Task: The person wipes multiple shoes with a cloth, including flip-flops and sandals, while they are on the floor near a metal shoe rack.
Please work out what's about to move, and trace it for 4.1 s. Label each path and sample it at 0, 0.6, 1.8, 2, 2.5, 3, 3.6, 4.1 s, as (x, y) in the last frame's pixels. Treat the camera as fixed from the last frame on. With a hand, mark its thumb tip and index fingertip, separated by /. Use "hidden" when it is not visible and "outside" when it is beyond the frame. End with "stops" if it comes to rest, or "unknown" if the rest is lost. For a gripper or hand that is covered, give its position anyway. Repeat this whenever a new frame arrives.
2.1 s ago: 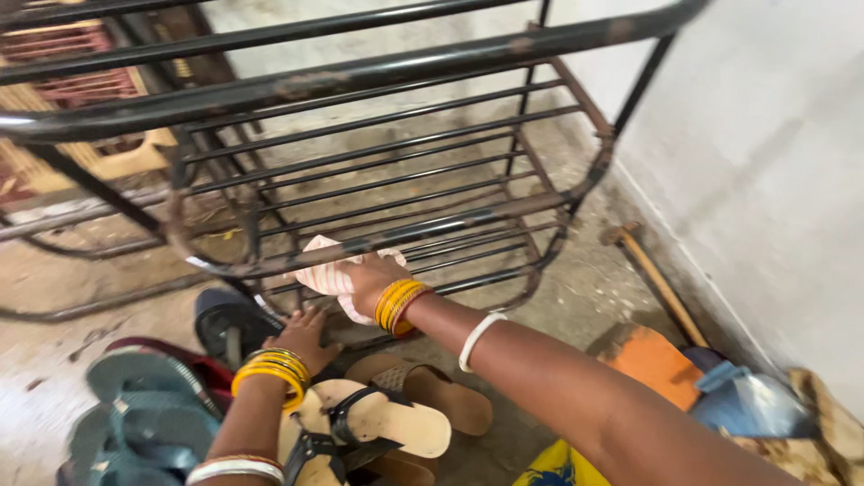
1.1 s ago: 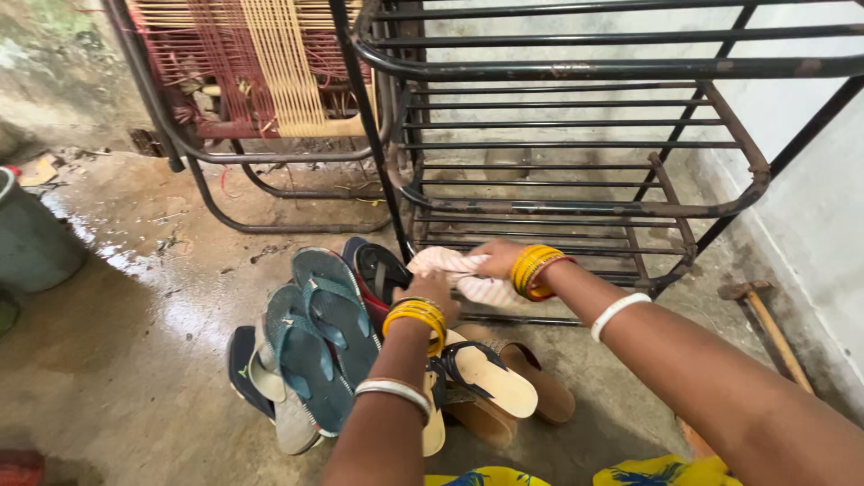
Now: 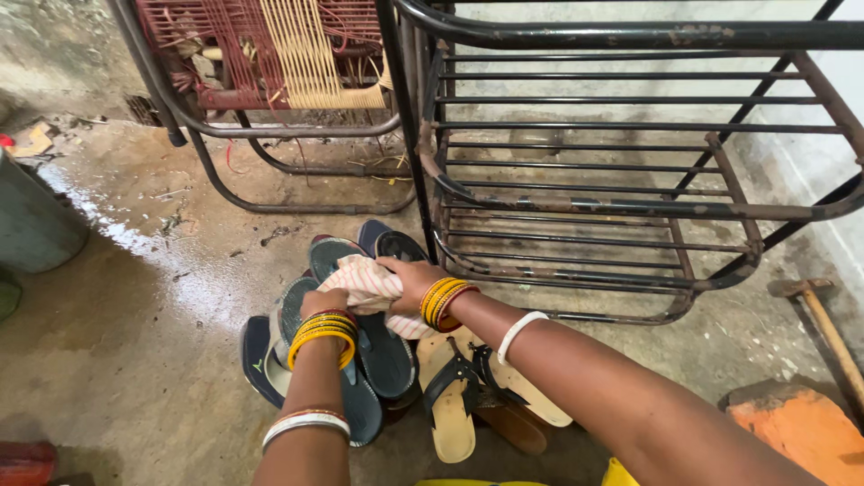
pink striped cloth: (370, 288) (375, 175) (458, 229) (467, 165) (493, 146) (444, 148) (450, 225) (468, 274)
dark teal flip-flop: (367, 321) (329, 290) (393, 292) (395, 278) (404, 278) (377, 253) (372, 294) (378, 296)
left hand: (339, 293)/(318, 297) (318, 255)/(290, 263) (399, 230)/(390, 225) (399, 231)/(387, 229) (377, 200)/(387, 214) (335, 188)/(344, 197) (354, 216)/(360, 225) (359, 228)/(364, 235)
right hand: (392, 315)/(378, 259) (408, 203)/(408, 146) (499, 254)/(470, 232) (523, 181)/(500, 151) (545, 193)/(510, 155) (504, 204)/(470, 171) (505, 248)/(464, 238) (503, 276)/(471, 275)

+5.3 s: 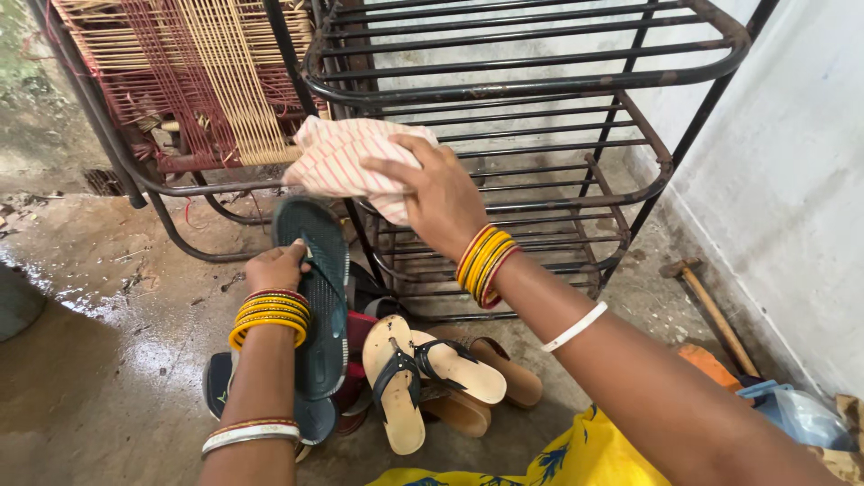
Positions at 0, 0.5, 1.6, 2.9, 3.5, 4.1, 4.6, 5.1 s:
pink striped cloth: (351, 161) (348, 189) (435, 295) (393, 298) (415, 293) (411, 305) (379, 329) (382, 317)
dark teal flip-flop: (316, 294) (318, 280) (312, 286) (315, 283) (315, 276) (316, 276) (355, 268) (354, 253)
left hand: (299, 246)/(303, 260) (288, 246)/(298, 250) (309, 252)/(295, 245) (295, 241)/(299, 243) (255, 224)/(296, 243) (305, 244)/(305, 236) (348, 250)/(357, 245) (345, 236)/(357, 244)
right hand: (403, 201)/(371, 180) (377, 219)/(365, 192) (421, 257)/(404, 260) (425, 279)/(391, 278) (438, 252)/(401, 265) (437, 280)/(396, 236) (400, 297)/(382, 268) (388, 290)/(370, 263)

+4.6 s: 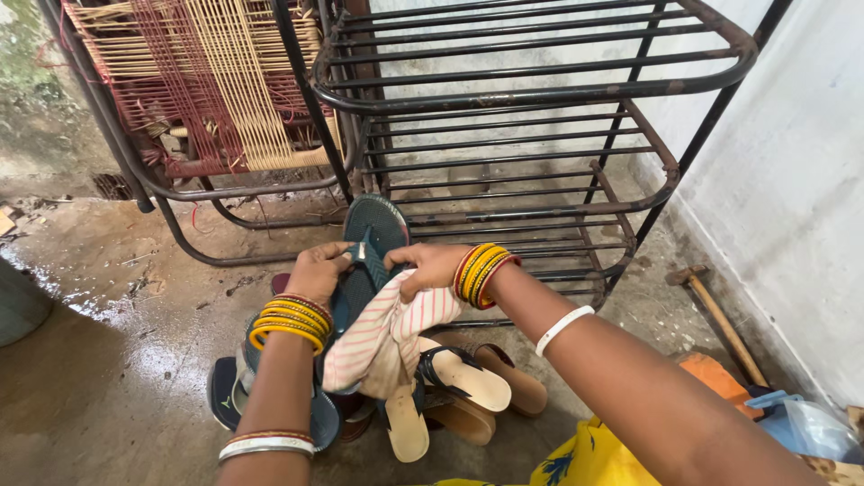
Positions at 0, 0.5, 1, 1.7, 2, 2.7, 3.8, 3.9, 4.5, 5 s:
pink striped cloth: (385, 335) (388, 323) (354, 251) (380, 201) (421, 262) (409, 175) (424, 298) (430, 271) (390, 183) (389, 177)
dark teal flip-flop: (360, 273) (360, 258) (303, 290) (301, 285) (291, 294) (301, 294) (338, 282) (334, 283) (343, 282) (350, 284)
left hand: (354, 254)/(363, 250) (351, 240)/(363, 249) (284, 249)/(308, 250) (312, 252)/(313, 245) (351, 265)/(347, 263) (357, 262)/(357, 251) (265, 245)/(318, 238) (260, 248)/(312, 237) (266, 250)/(317, 233) (295, 234)/(343, 228)
right hand: (406, 303)/(387, 273) (394, 295)/(376, 268) (394, 272)/(365, 253) (408, 221)/(390, 200) (441, 256)/(420, 259) (428, 214)/(419, 191) (445, 279)/(419, 287) (448, 266)/(432, 266) (432, 206)/(401, 184) (421, 209)/(404, 188)

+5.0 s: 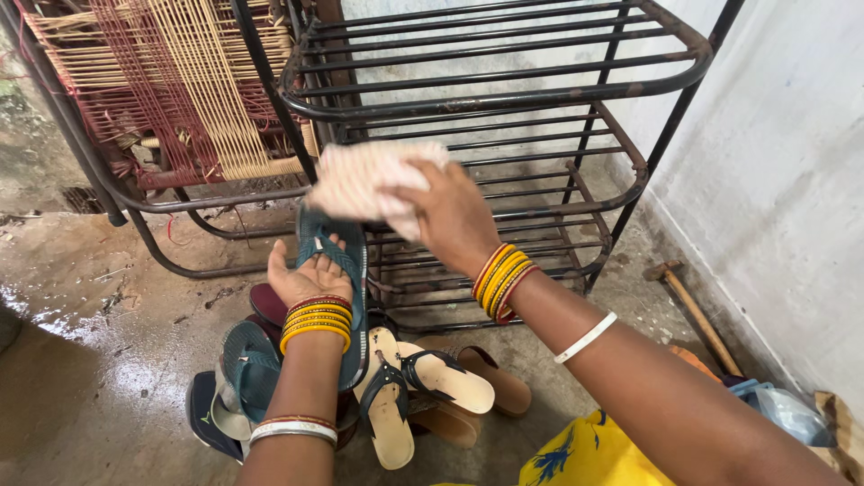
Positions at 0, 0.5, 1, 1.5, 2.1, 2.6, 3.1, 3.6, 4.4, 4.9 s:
pink striped cloth: (367, 182) (381, 215) (384, 244) (403, 238) (420, 226) (422, 321) (385, 322) (412, 314) (406, 265) (401, 285)
dark teal flip-flop: (333, 290) (335, 285) (333, 282) (280, 288) (280, 306) (333, 274) (356, 254) (370, 268) (317, 290) (316, 279)
left hand: (276, 242)/(324, 234) (285, 238)/(326, 232) (288, 234)/(326, 229) (345, 256)/(344, 259) (321, 256)/(322, 262) (320, 253)/(327, 243) (331, 245)/(343, 236) (362, 255)/(342, 244) (284, 255)/(294, 259) (292, 251)/(300, 257)
right hand: (401, 214)/(382, 193) (414, 244)/(393, 223) (413, 245)/(394, 236) (431, 265)/(409, 246) (444, 238)/(423, 220) (452, 283)/(403, 269) (395, 291)/(371, 265) (409, 280)/(397, 263) (429, 244)/(399, 238) (428, 252)/(394, 256)

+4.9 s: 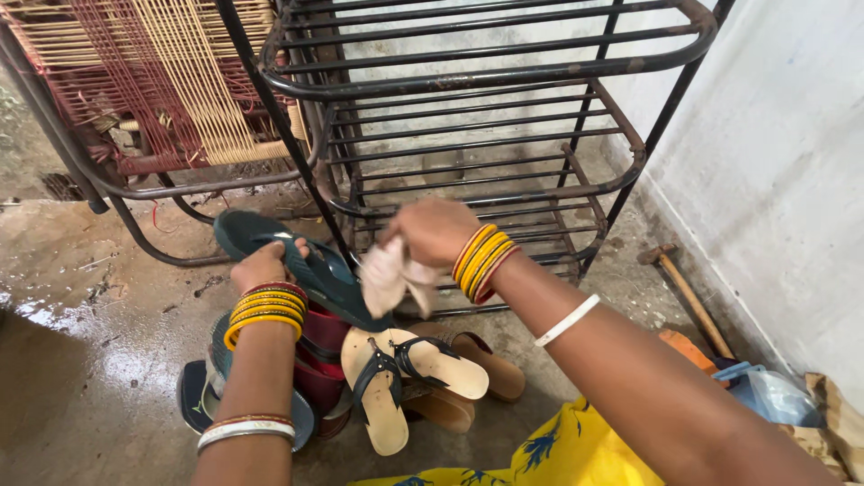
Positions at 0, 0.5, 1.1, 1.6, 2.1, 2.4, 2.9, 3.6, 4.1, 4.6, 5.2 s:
pink striped cloth: (391, 277) (413, 276) (355, 186) (360, 159) (349, 171) (407, 276) (394, 251) (364, 252) (368, 283) (393, 298) (391, 264)
dark teal flip-flop: (305, 270) (309, 272) (315, 276) (316, 285) (323, 288) (303, 284) (307, 283) (305, 272) (293, 261) (302, 270) (299, 274)
left hand: (279, 242)/(288, 248) (274, 242)/(286, 242) (277, 241)/(291, 244) (295, 237)/(301, 245) (301, 239)/(308, 247) (282, 238)/(288, 243) (284, 239)/(291, 245) (269, 241)/(278, 241) (237, 226)/(281, 240) (275, 231)/(284, 233) (277, 235)/(283, 238)
right hand: (419, 242)/(383, 247) (436, 238)/(406, 245) (410, 209)/(378, 197) (398, 192)/(377, 175) (391, 203)/(367, 183) (416, 243)/(389, 245) (415, 236)/(390, 224) (406, 263)/(374, 247) (407, 260)/(377, 266) (418, 270)/(389, 278) (418, 235)/(387, 237)

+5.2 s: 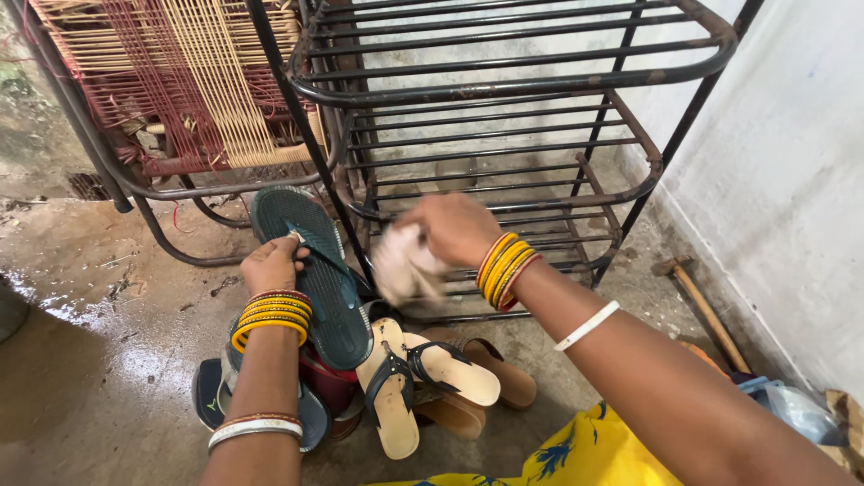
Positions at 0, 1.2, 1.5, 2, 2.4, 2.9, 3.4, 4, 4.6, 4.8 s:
pink striped cloth: (405, 266) (396, 287) (343, 221) (370, 263) (341, 203) (363, 217) (402, 255) (429, 283) (338, 201) (398, 297)
left hand: (294, 236)/(300, 240) (289, 240)/(292, 243) (285, 239)/(288, 243) (273, 232)/(286, 245) (261, 233)/(301, 245) (292, 244)/(300, 248) (287, 239)/(297, 242) (267, 245)/(274, 243) (247, 228)/(284, 249) (252, 229)/(290, 245)
right hand: (433, 238)/(402, 240) (420, 256)/(393, 252) (398, 218)/(369, 211) (404, 254)/(382, 248) (404, 219)/(364, 199) (410, 211)/(379, 209) (438, 263)/(406, 257) (437, 252)/(413, 258) (388, 221)/(360, 204) (419, 266)/(392, 268)

